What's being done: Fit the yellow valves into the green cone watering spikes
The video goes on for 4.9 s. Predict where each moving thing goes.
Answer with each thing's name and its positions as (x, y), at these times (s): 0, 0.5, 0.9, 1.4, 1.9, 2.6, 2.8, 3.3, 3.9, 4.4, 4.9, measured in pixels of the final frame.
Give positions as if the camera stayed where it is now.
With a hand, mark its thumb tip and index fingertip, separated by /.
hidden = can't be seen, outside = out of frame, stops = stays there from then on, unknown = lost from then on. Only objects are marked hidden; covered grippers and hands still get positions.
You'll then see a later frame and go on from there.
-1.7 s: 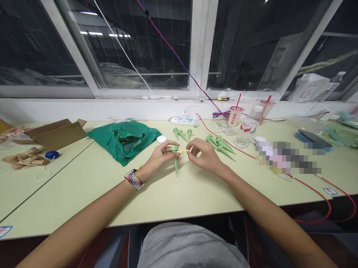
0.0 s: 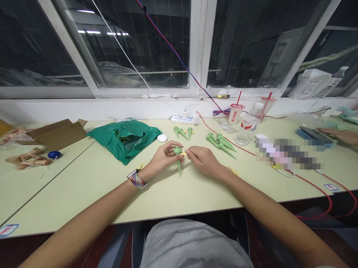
right hand: (187, 152)/(190, 159) (184, 154)/(188, 160) (186, 155)/(187, 157) (184, 158)/(187, 159) (186, 150)/(187, 162) (185, 149)/(190, 161) (185, 153)/(188, 160) (186, 152)/(187, 160) (186, 148)/(189, 153) (184, 153)/(187, 150) (185, 150)/(187, 148)

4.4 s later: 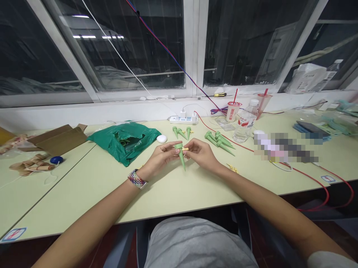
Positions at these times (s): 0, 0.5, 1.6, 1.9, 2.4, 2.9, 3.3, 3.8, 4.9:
green cone watering spike: (181, 155) (181, 153) (178, 151) (191, 138) (192, 132) stops
green cone watering spike: (211, 140) (211, 140) (211, 140) (211, 140) (211, 139) (210, 139) (202, 137) (162, 140) (169, 139)
left hand: (180, 150)/(182, 142) (182, 151)/(181, 141) (179, 148)/(179, 139) (173, 143)/(171, 135) (174, 146)/(174, 143) (175, 146)/(174, 144) (171, 144)/(171, 141) (160, 132)/(161, 130) (167, 134)/(170, 130)
right hand: (182, 152)/(185, 149) (183, 150)/(186, 147) (181, 158)/(183, 146) (191, 140)/(193, 131) (193, 135)/(193, 134) (209, 135)/(208, 133) (202, 139)/(201, 135) (163, 139)/(168, 134) (178, 157)/(177, 158)

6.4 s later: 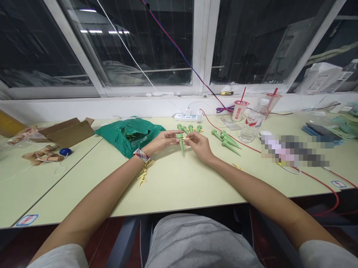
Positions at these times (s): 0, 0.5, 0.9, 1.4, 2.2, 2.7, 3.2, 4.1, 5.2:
green cone watering spike: (181, 143) (181, 143) (179, 142) (181, 143) (181, 146) (180, 142) (180, 143) (184, 147) (186, 150)
left hand: (181, 141)/(185, 132) (181, 141)/(184, 132) (180, 140)/(180, 134) (181, 141)/(180, 136) (182, 144)/(180, 140) (179, 139)/(179, 133) (180, 139)/(180, 133) (187, 144)/(187, 137) (190, 148)/(190, 141)
right hand: (185, 140)/(187, 139) (184, 140)/(187, 140) (184, 140)/(187, 139) (185, 141)/(188, 140) (185, 145)/(186, 144) (203, 144)/(201, 142) (227, 165)/(227, 167) (190, 146)/(193, 144) (193, 145)/(197, 155)

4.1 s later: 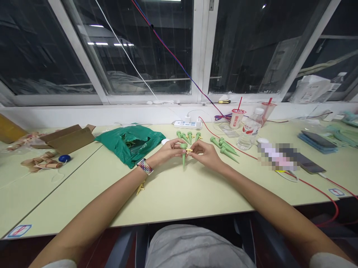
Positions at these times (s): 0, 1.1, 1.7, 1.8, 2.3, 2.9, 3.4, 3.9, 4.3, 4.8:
left hand: (187, 152)/(187, 145) (189, 156)/(190, 148) (194, 156)/(189, 148) (193, 154)/(189, 148) (194, 156)/(190, 148) (193, 155)/(190, 148) (195, 156)/(190, 150) (190, 157)/(192, 151) (193, 156)/(193, 149) (193, 150)/(192, 142)
right hand: (189, 154)/(192, 151) (193, 152)/(196, 162) (194, 149)/(197, 160) (194, 151)/(196, 159) (194, 149)/(198, 159) (194, 148)/(198, 158) (194, 154)/(196, 160) (192, 148)/(200, 157) (193, 146)/(200, 156) (192, 153)/(196, 150)

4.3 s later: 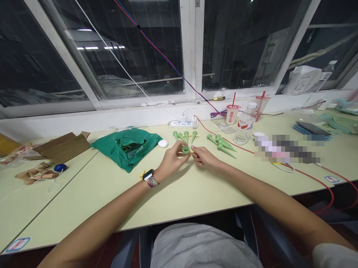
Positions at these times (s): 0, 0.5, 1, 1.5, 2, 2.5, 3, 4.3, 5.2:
green cone watering spike: (186, 151) (185, 154) (186, 156) (185, 154) (185, 147) (188, 137) stops
green cone watering spike: (225, 150) (225, 150) (225, 150) (225, 150) (225, 150) (225, 150) (225, 150) (162, 142) (167, 143)
left hand: (190, 155)/(189, 148) (189, 150)/(188, 142) (190, 152)/(190, 145) (190, 150)/(188, 144) (181, 142)/(179, 136) (175, 141)/(176, 138) (175, 140)/(175, 140) (162, 135)/(167, 129) (166, 138)/(170, 133)
right hand: (189, 145)/(197, 155) (188, 153)/(192, 149) (189, 155)/(193, 153) (187, 156)/(190, 149) (184, 147)/(188, 138) (190, 136)/(191, 131) (226, 150)/(228, 150) (157, 177)/(145, 176) (181, 165)/(178, 166)

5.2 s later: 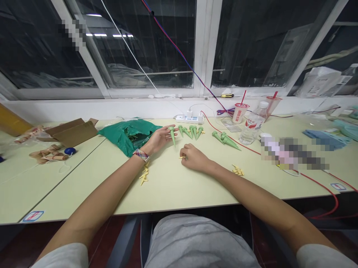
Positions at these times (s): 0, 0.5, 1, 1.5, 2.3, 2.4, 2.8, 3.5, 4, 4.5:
green cone watering spike: (173, 136) (180, 141) (183, 143) (183, 143) (184, 145) (183, 145) (183, 143) (180, 139) (181, 142) (183, 143)
small yellow valve: (182, 157) (185, 142) (187, 139) (187, 139) (188, 141) (187, 140) (186, 139) (183, 135) (185, 138) (186, 139)
small yellow valve: hidden hidden hidden hidden hidden hidden hidden hidden (231, 161) (192, 139)
left hand: (171, 131)/(175, 126) (177, 137)/(181, 131) (182, 141)/(184, 134) (183, 141)/(184, 134) (183, 141)/(184, 133) (183, 140)/(184, 134) (184, 140)/(185, 134) (182, 135)/(184, 129) (183, 138)/(185, 133) (185, 139)/(186, 133)
right hand: (184, 158)/(182, 159) (186, 143)/(184, 143) (186, 140)/(185, 139) (186, 141)/(188, 139) (186, 140)/(188, 139) (186, 140)/(187, 139) (186, 139)/(187, 140) (210, 146)/(208, 143) (232, 161)/(233, 163) (192, 140)/(195, 139)

